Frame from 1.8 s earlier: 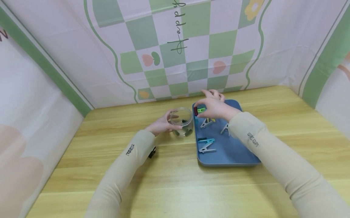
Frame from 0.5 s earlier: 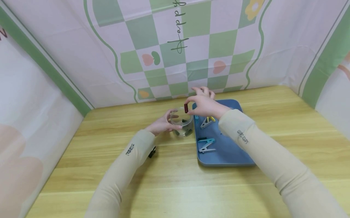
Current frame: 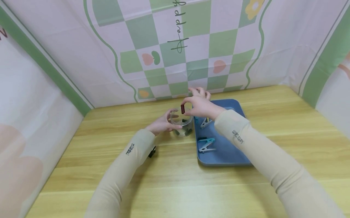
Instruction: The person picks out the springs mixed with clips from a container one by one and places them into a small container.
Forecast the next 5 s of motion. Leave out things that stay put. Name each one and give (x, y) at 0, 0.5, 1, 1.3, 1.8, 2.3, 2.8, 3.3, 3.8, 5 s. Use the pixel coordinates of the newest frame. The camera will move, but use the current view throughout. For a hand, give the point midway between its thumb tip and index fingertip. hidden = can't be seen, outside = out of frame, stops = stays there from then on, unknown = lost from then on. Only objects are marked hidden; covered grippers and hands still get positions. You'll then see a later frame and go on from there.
red spring: (183, 109) (185, 116) hidden hidden hidden hidden hidden hidden hidden hidden

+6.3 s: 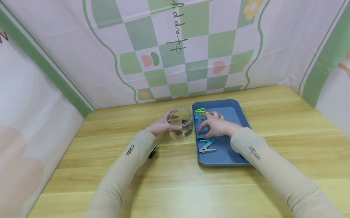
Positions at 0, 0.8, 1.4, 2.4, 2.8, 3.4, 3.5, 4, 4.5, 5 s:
dark green spring: (202, 139) (201, 139) (201, 138) (202, 136) (201, 135) (201, 133) (201, 132) (202, 130) (202, 126) (198, 120)
right hand: (209, 135) (209, 136) (211, 137) (211, 135) (211, 135) (210, 133) (211, 133) (211, 130) (211, 127) (208, 120)

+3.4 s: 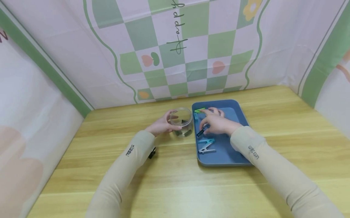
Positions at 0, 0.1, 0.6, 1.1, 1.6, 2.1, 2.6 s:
dark green spring: (201, 133) (201, 132) (201, 129) (201, 126) (198, 120) (190, 117) (185, 113)
right hand: (210, 133) (210, 132) (211, 130) (211, 126) (208, 120) (200, 116) (195, 113)

